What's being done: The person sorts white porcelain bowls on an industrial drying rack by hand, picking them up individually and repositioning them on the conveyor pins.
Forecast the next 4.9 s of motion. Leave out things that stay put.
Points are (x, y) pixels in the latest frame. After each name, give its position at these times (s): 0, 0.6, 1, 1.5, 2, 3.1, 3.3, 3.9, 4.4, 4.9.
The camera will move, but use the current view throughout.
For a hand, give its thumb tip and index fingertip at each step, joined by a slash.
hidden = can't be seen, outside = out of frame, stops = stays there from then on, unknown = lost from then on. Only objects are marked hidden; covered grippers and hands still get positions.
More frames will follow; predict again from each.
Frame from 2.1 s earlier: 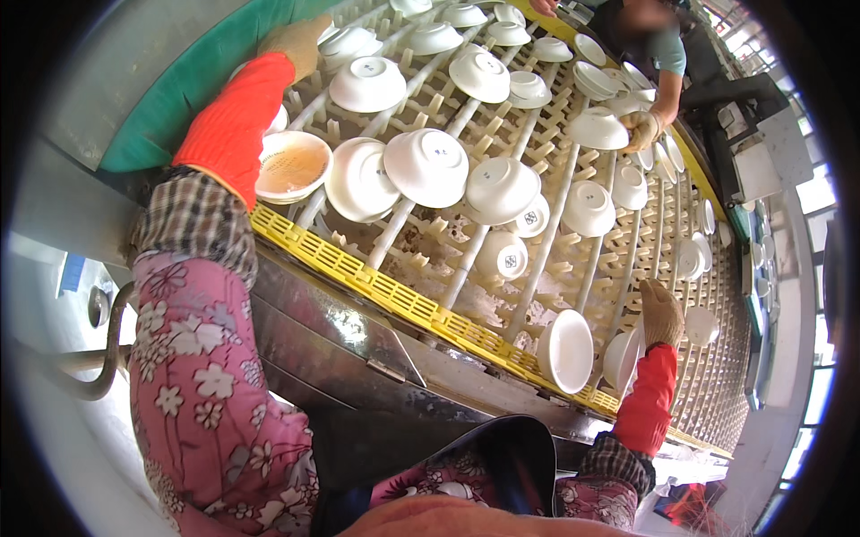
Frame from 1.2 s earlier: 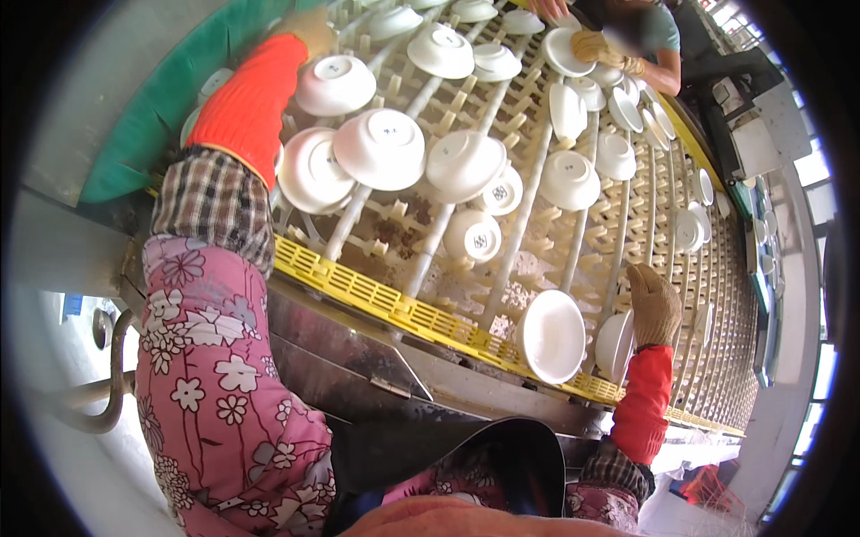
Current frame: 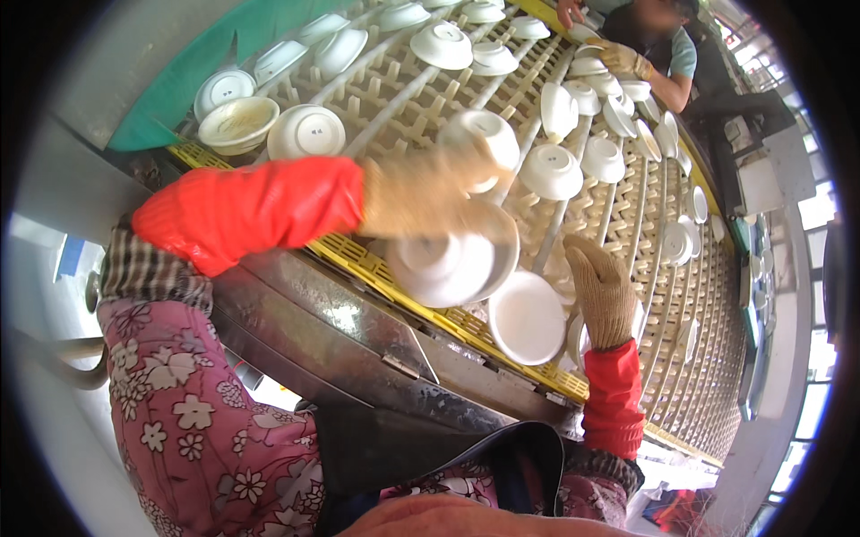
white porcelain bowl: (486, 242) (482, 235) (482, 235) (482, 235) (482, 235) (482, 235) (482, 235) (423, 184) (307, 116) hidden
white porcelain bowl with blue mark: (438, 264) (481, 303) stops
white porcelain bowl: (442, 44) (439, 39) (428, 25) (461, 38) (431, 121) (431, 121) (431, 121) (431, 121) (431, 121) hidden
white porcelain bowl: (525, 317) (525, 317) (525, 317) (525, 317) (525, 317) (525, 317) (525, 317) (524, 302) (500, 252) (525, 208)
stained white bowl: (238, 124) (238, 124) (238, 124) (238, 124) (238, 124) hidden hidden (688, 318) (699, 328) (699, 328)
small white porcelain cup: (442, 211) (442, 211) (442, 211) (442, 211) (442, 211) (442, 211) (442, 211) (442, 211) (442, 211) (424, 125)
left hand: (506, 252)/(499, 204) outside (404, 7)/outside outside (434, 80)/(403, 72) (220, 147)/(213, 143) (215, 130)/(203, 134) (403, 186)/(392, 170) (287, 145)/(284, 135) (376, 144)/(381, 109)
right hand: (570, 270)/(573, 260) (578, 278)/(574, 268) (576, 279)/(572, 269) (582, 282)/(575, 274) (586, 284)/(578, 273) (565, 280)/(553, 269) (558, 280)/(546, 269) (517, 272)/(517, 243) (440, 292)/(461, 270) (470, 249)/(478, 207)

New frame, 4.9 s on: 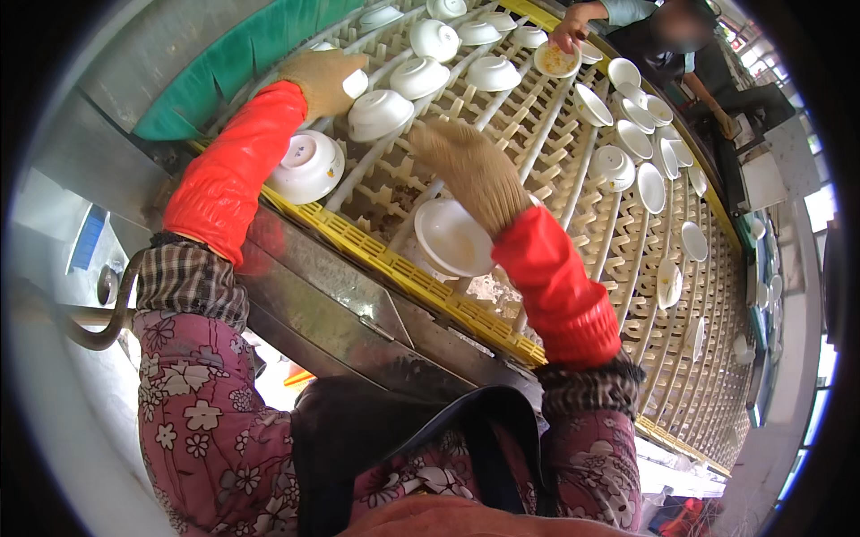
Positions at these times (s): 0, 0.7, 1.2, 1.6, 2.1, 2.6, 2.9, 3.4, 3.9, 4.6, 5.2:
white porcelain bowl: hidden hidden (311, 45) (436, 178) (424, 153) (424, 153) (424, 153) (424, 153) hidden hidden hidden
white porcelain bowl with blue mark: (305, 165) (305, 165) (305, 165) (305, 165) (295, 139) (418, 217) (565, 248) (594, 138) (575, 149) (634, 270) (634, 270)
white porcelain bowl: (453, 238) (441, 102) (407, 110) (407, 110) (407, 110) (407, 110) (407, 110) (407, 110) hidden hidden hidden
stained white bowl: (668, 282) (668, 282) (657, 264) (650, 254) (613, 212) (590, 301) (633, 300) (603, 340) (571, 352) (572, 331) (595, 303)
small white porcelain cup: (353, 83) (340, 73) (310, 78) (310, 78) (310, 78) (310, 78) (310, 78) hidden hidden hidden hidden
shallow white porcelain dish: (696, 338) (696, 338) (696, 338) (696, 338) (696, 338) (696, 338) (696, 338) (696, 338) (701, 316) (672, 233) (672, 233)
left hand: (342, 113)/(348, 86) (323, 102)/(331, 76) (286, 54)/(300, 37) (419, 210)/(448, 171) (305, 175)/(303, 134) (394, 253)/(422, 194) (486, 251)/(520, 218) (592, 185)/(588, 167) (560, 127)/(543, 131) (590, 359)/(602, 352) (660, 328)/(641, 299)
right hand: (400, 183)/(416, 155) (457, 147)/(466, 124) (637, 254)/(660, 258) (631, 276)/(666, 261) (628, 222)/(630, 200) (614, 316)/(606, 283) (633, 320)/(631, 306) (631, 336)/(630, 329) (645, 315)/(644, 316) (672, 371)/(667, 370) (648, 365)/(628, 347)

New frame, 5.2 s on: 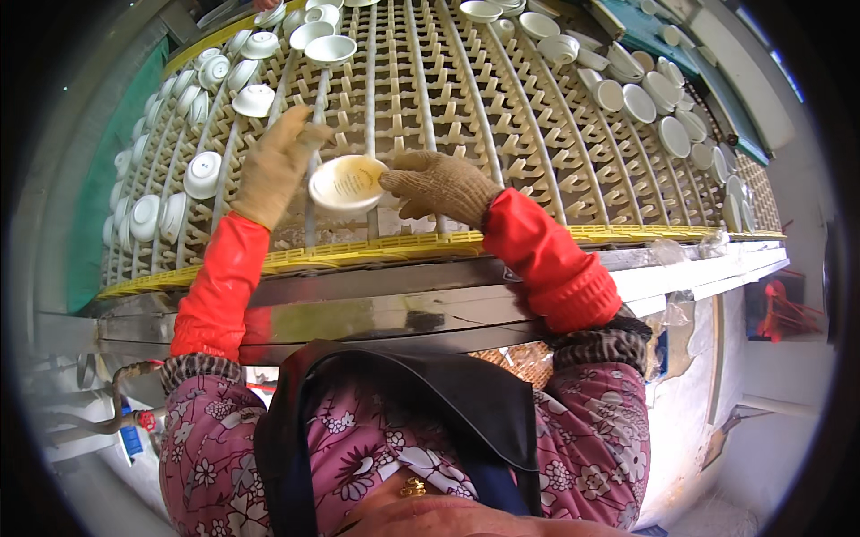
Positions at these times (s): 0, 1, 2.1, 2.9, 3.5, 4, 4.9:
stained white bowl: (348, 184) (368, 223) (401, 174) (431, 137) (267, 135) (279, 138) hidden
clear plastic wrap: hidden (375, 230) (408, 189) (436, 169) (534, 134) (607, 138) (732, 268)
left hand: (323, 161)/(315, 155) (364, 167)/(361, 177) (408, 154)/(413, 151) (433, 183)/(427, 141) (286, 178)/(289, 142) (281, 169)/(278, 140) (398, 168)/(382, 157)
right hand: (381, 193)/(387, 191) (367, 223)/(380, 195) (422, 170)/(430, 147) (463, 175)/(468, 172) (552, 168)/(549, 155) (608, 165)/(612, 155) (718, 293)/(733, 301)

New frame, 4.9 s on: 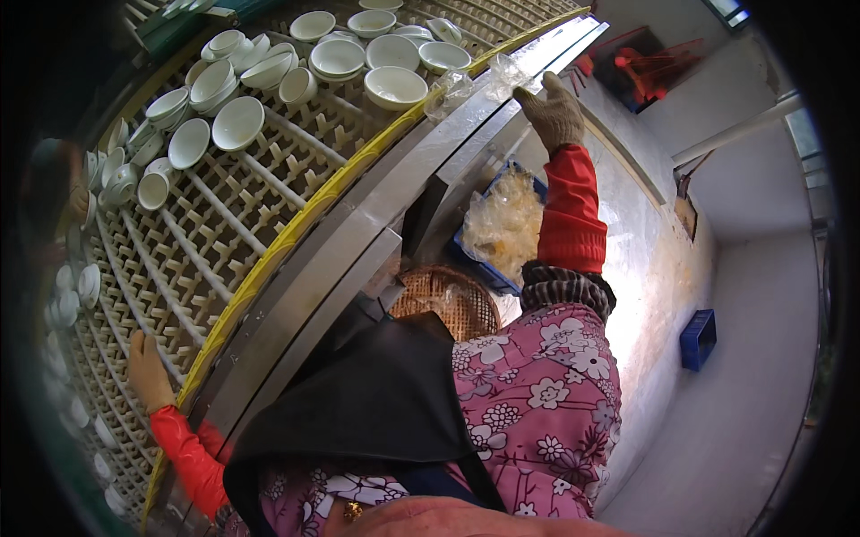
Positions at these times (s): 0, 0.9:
left hand: (146, 354)/(139, 350) (186, 327)/(183, 344)
right hand: (510, 115)/(543, 103) (565, 82)/(591, 85)

